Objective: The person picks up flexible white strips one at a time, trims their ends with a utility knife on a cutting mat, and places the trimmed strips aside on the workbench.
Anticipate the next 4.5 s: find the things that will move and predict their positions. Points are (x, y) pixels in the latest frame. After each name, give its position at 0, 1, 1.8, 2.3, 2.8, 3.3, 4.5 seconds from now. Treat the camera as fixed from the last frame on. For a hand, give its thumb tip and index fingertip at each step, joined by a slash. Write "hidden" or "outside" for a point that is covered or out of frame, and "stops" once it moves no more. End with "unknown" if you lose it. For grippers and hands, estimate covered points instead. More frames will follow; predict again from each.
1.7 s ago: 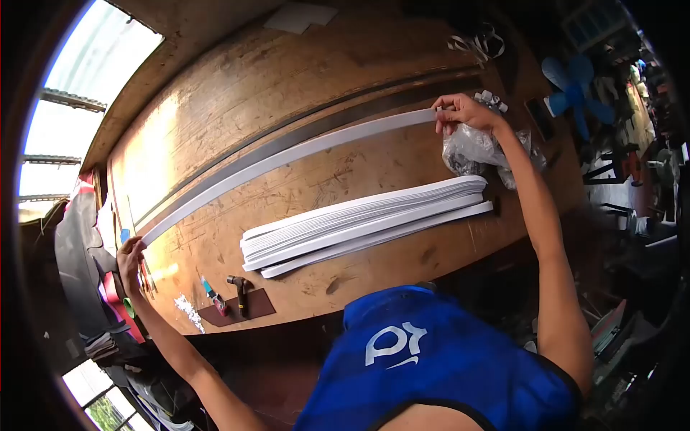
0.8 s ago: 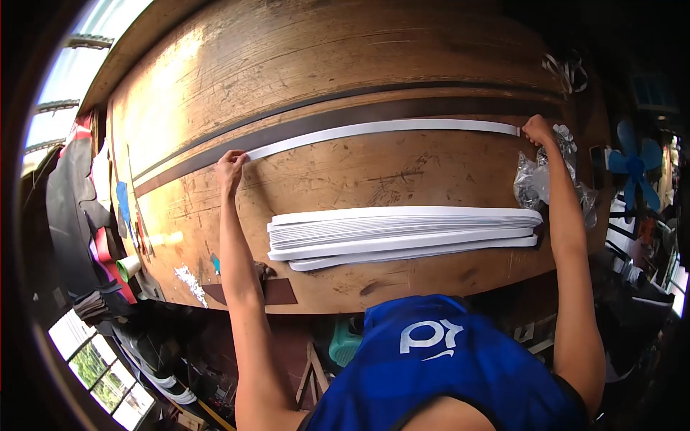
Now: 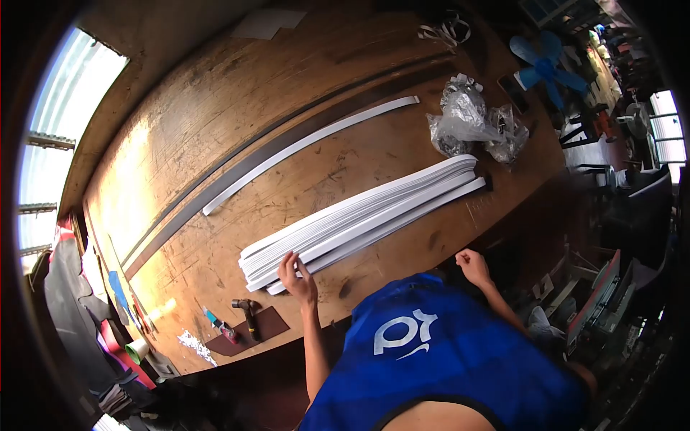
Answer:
left hand: (298, 259)/(296, 255) (381, 267)/(379, 261) (418, 265)/(416, 258) (420, 264)/(415, 258) (416, 264)/(412, 258) (415, 213)/(414, 202) (318, 322)/(317, 319)
right hand: (457, 254)/(459, 259) (563, 289)/(554, 284) (629, 273)/(610, 290) (595, 325)/(584, 325) (598, 321)/(590, 316) (503, 191)/(497, 189) (491, 180)/(494, 176)

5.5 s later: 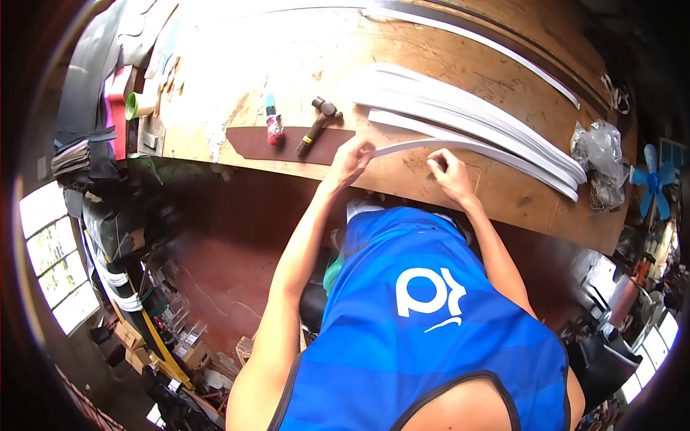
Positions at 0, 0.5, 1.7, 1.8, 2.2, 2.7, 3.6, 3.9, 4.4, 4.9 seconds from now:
white flexible strip: (485, 152) (466, 162) (464, 165) (464, 166) (461, 163) (461, 161) (461, 162) (457, 161) (453, 161) (449, 159)
red-handled utility knife: (273, 121) (273, 121) (273, 121) (273, 121) (273, 117) (271, 151) (286, 161) (281, 165) (296, 171) (301, 174)
hammer: (316, 125) (316, 125) (248, 74) (243, 72) (244, 80) stops
small black cutting template: hidden (367, 152) (395, 153) (391, 151) (357, 143) (333, 152) (330, 151) (324, 149) (322, 149) (317, 148)
left hand: (374, 154)/(372, 148) (325, 145)/(318, 139) (252, 82)/(247, 85) (251, 79)/(245, 79) (295, 132)/(273, 114) (267, 157)/(262, 146) (294, 158)/(289, 150) (288, 159)/(286, 148) (302, 163)/(300, 153) (305, 164)/(302, 156)
right hand: (429, 162)/(431, 159) (366, 161)/(367, 148) (387, 155)/(391, 146) (388, 155)/(389, 143) (362, 152)/(353, 129) (341, 159)/(336, 145) (339, 157)/(338, 149) (331, 155)/(329, 149) stops

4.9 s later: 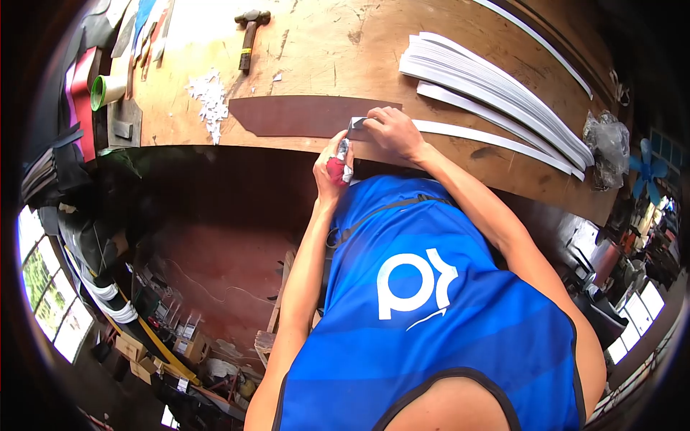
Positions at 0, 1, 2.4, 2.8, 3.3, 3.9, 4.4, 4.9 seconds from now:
left hand: (348, 142)/(344, 132) (354, 148)/(349, 130) (355, 148)/(349, 132) (357, 149)/(351, 131) (357, 155)/(351, 134) (356, 155)/(350, 134) stops

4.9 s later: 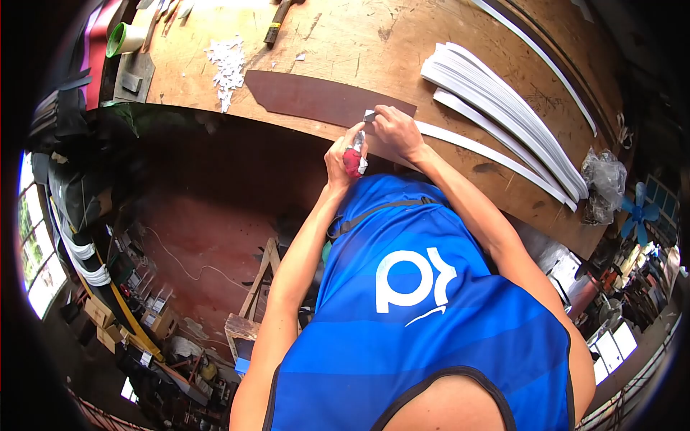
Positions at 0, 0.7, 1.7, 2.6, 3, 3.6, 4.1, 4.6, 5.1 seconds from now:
red-handled utility knife: (356, 148) (342, 142) (342, 122) (342, 122) (349, 121) (346, 125) (338, 130) (329, 129) (334, 141)
left hand: (365, 142)/(361, 122) (353, 136)/(356, 119) (349, 127)/(364, 115) (349, 128)/(366, 114) (352, 125)/(368, 113) (348, 130)/(364, 117) (343, 133)/(360, 118) (338, 131)/(353, 120) (344, 134)/(342, 123)

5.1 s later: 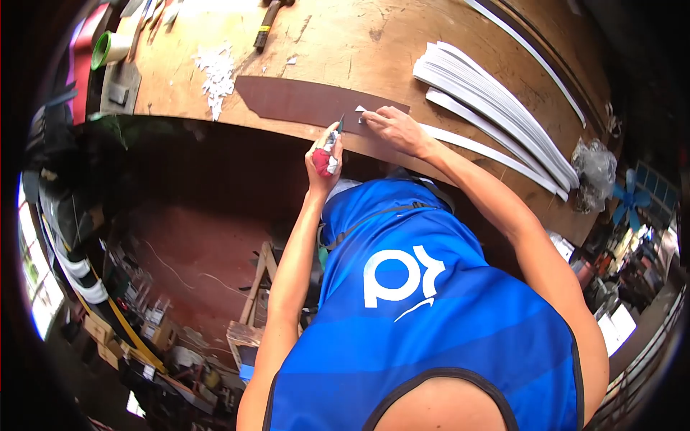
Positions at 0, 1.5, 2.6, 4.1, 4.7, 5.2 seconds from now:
white flexible strip: (480, 149) hidden (479, 154) (547, 107) (518, 70) (517, 63)
red-handled utility knife: (329, 145) (367, 154) (328, 130) outside outside (405, 0)
left hand: (339, 138)/(336, 126) (369, 139)/(359, 128) (331, 121)/(326, 108) (397, 13)/(390, 9) outside (415, 4)/(400, 3)
right hand: (378, 133)/(370, 120) (381, 134)/(370, 123) (379, 125)/(369, 113) (592, 149)/(589, 152) (567, 128)/(563, 132) (529, 133)/(526, 133)

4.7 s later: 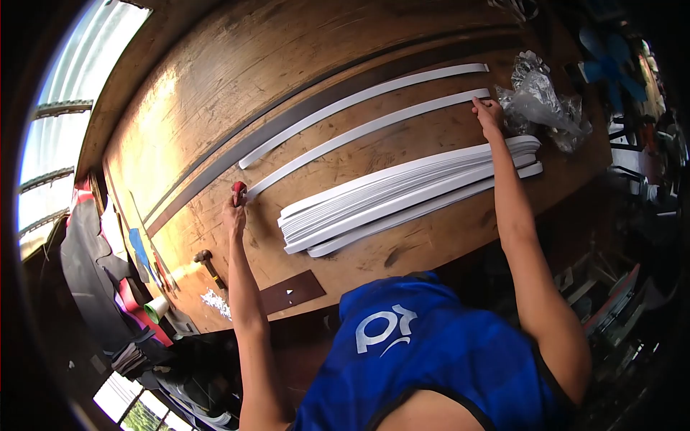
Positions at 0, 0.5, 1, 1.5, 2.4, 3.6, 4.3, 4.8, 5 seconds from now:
white flexible strip: hidden (417, 219) (402, 234) (373, 258) (351, 281) (348, 281) (348, 279) (362, 266) (372, 262)
red-handled utility knife: (238, 191) (227, 241) (287, 313) (267, 319) (279, 324) (293, 322) (293, 324) (297, 327) (293, 332)
small black cutting template: hidden hidden hidden hidden hidden (290, 298) (290, 299) (333, 278) (338, 277)
left hand: (243, 196)/(239, 194) (231, 238)/(229, 241) (293, 309)/(288, 304) (269, 316)/(267, 311) (280, 318)/(275, 314) (294, 316)/(288, 310) (292, 316)/(285, 311) (300, 320)/(289, 314) (295, 324)/(284, 317)
right hand: (471, 96)/(474, 104) (393, 211)/(394, 209) (320, 262)/(310, 253) (317, 265)/(311, 260) (302, 294)/(285, 290) (298, 299)/(294, 298) (297, 299)/(290, 298) (332, 277)/(326, 274) (339, 275)/(332, 277)

